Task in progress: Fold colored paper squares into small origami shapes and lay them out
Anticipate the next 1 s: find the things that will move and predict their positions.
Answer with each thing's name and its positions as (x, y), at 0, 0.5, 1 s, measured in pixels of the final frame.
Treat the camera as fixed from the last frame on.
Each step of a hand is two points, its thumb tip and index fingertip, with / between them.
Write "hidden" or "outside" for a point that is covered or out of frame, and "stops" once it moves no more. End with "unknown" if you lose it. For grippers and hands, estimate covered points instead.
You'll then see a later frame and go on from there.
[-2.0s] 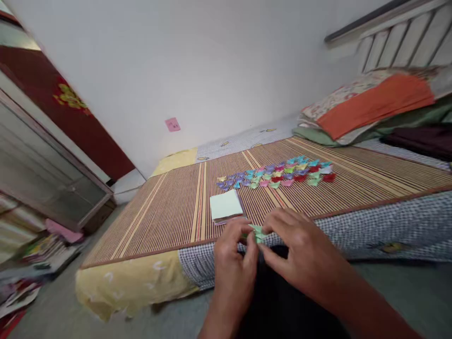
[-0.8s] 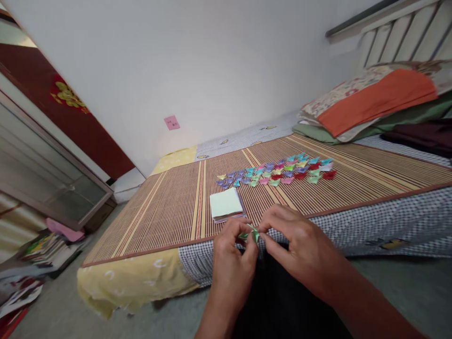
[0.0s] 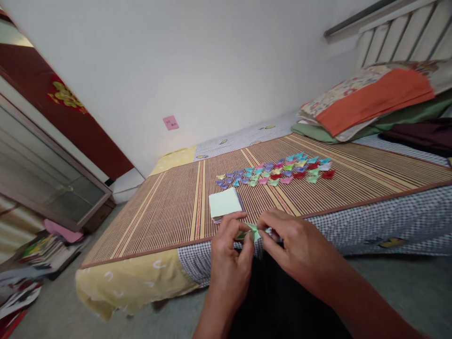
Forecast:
left hand: (247, 231)/(256, 236) (249, 232)/(256, 238) (260, 232)/(266, 239)
right hand: (267, 231)/(263, 239) (268, 233)/(264, 242) (269, 225)/(270, 233)

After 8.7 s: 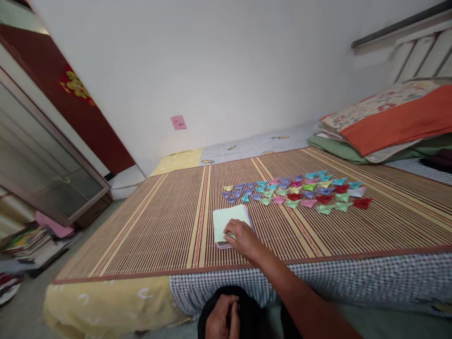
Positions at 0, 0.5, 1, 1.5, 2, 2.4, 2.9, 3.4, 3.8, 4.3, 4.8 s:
pale green paper square: (230, 222) (229, 220) (240, 215) (242, 258) (249, 266) (249, 261) (257, 259) (269, 262) (284, 277) (260, 215) (236, 184)
left hand: (233, 303)/(240, 303) (224, 305)/(230, 302) (227, 301)/(231, 300) (239, 261)/(239, 256) (241, 267)/(245, 260) (260, 292)/(256, 281) (250, 278)/(252, 272) (256, 275)/(254, 280) (268, 284)/(270, 290) (248, 223)/(244, 228) (227, 185)/(222, 186)
right hand: (222, 238)/(222, 233) (227, 230)/(226, 223) (249, 213)/(246, 210) (267, 281)/(258, 284) (274, 264)/(278, 275) (277, 263)/(281, 274) (285, 262)/(287, 273) (291, 252)/(298, 268) (313, 285)/(322, 300) (280, 219)/(283, 227) (250, 181)/(255, 179)

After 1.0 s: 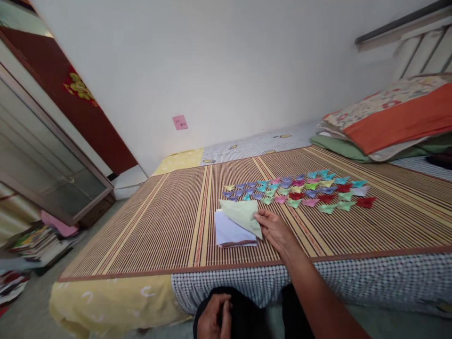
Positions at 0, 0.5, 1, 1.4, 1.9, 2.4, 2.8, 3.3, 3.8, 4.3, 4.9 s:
pale green paper square: (242, 215) (243, 258) (250, 266) (250, 260) (258, 259) (271, 262) (286, 277) (262, 215) (237, 183) (240, 190) (245, 194)
left hand: (229, 300)/(233, 299) (240, 260)/(241, 256) (242, 266)/(247, 260) (262, 291)/(258, 280) (252, 278)/(254, 272) (257, 274)/(256, 279) (270, 283)/(272, 289) (249, 222)/(245, 227) (228, 184)/(224, 185) (237, 186)/(235, 188) (237, 189)/(241, 197)
right hand: (250, 212)/(247, 210) (268, 281)/(259, 284) (276, 263)/(280, 274) (279, 262)/(282, 274) (286, 261)/(289, 273) (293, 252)/(300, 268) (315, 285)/(325, 300) (282, 218)/(284, 226) (251, 181)/(257, 178) (245, 187)/(243, 187) (256, 181)/(253, 179)

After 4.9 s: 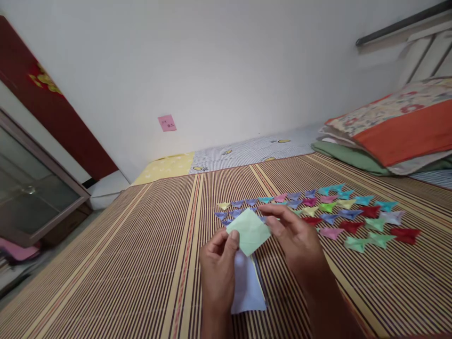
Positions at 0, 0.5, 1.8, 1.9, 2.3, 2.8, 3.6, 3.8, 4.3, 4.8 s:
pale green paper square: (249, 232) (236, 234) (223, 221) (223, 221) (221, 221) (248, 228) (235, 229) (231, 230) (231, 231) (250, 255)
left hand: (238, 229)/(244, 241) (225, 231)/(216, 221) (232, 230)/(228, 223) (232, 230)/(227, 224) (226, 230)/(221, 223) (242, 239)/(243, 235) (228, 232)/(225, 224) (230, 233)/(231, 231) (235, 236)/(230, 229) (247, 255)/(249, 244)
right hand: (267, 216)/(260, 210) (257, 241)/(252, 239) (244, 227)/(249, 239) (243, 227)/(250, 239) (246, 226)/(252, 235) (253, 227)/(255, 232) (247, 231)/(254, 236) (248, 230)/(251, 235) (248, 231)/(250, 235) (244, 241)/(243, 241)

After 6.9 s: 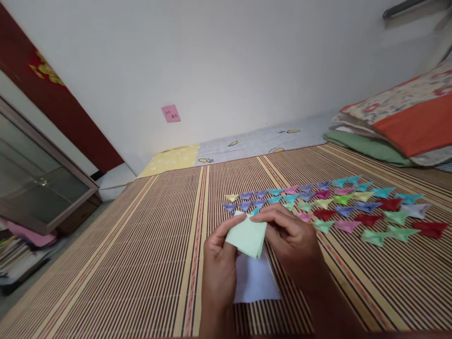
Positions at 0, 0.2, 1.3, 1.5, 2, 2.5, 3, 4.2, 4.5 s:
pale green paper square: (249, 236) (251, 235) (248, 234) (253, 242) (263, 246) (257, 247) (243, 243) (239, 240) (241, 240)
left hand: (244, 229)/(244, 216) (245, 231)/(245, 218) (246, 227)/(246, 226) (250, 231)/(257, 236) (249, 232)/(258, 248) (250, 239)/(259, 235) (222, 224)/(241, 227) (242, 232)/(242, 232) (242, 232)/(241, 234)
right hand: (265, 221)/(252, 224) (269, 222)/(254, 222) (253, 222)/(257, 225) (251, 225)/(251, 228) (256, 221)/(258, 228) (253, 220)/(250, 222) (257, 239)/(247, 230) (246, 228)/(251, 236) (247, 228)/(253, 237)

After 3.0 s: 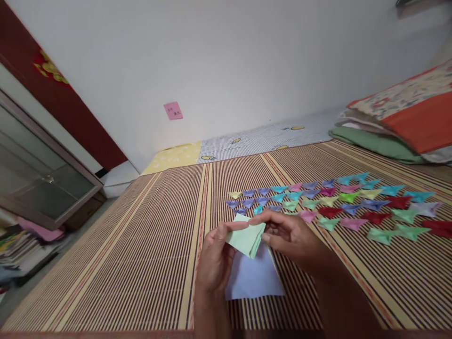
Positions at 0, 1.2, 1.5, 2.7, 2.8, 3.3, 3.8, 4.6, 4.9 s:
left hand: (226, 220)/(244, 223) (245, 229)/(245, 228) (245, 228)/(245, 231) (243, 227)/(241, 233) (242, 226)/(242, 235) (245, 228)/(246, 240) (248, 228)/(243, 226) (254, 234)/(246, 240) (256, 235)/(250, 241)
right hand: (261, 236)/(251, 226) (250, 224)/(255, 233) (251, 225)/(257, 233) (250, 228)/(259, 238) (249, 229)/(257, 238) (247, 230)/(255, 238) (250, 227)/(260, 236) stops

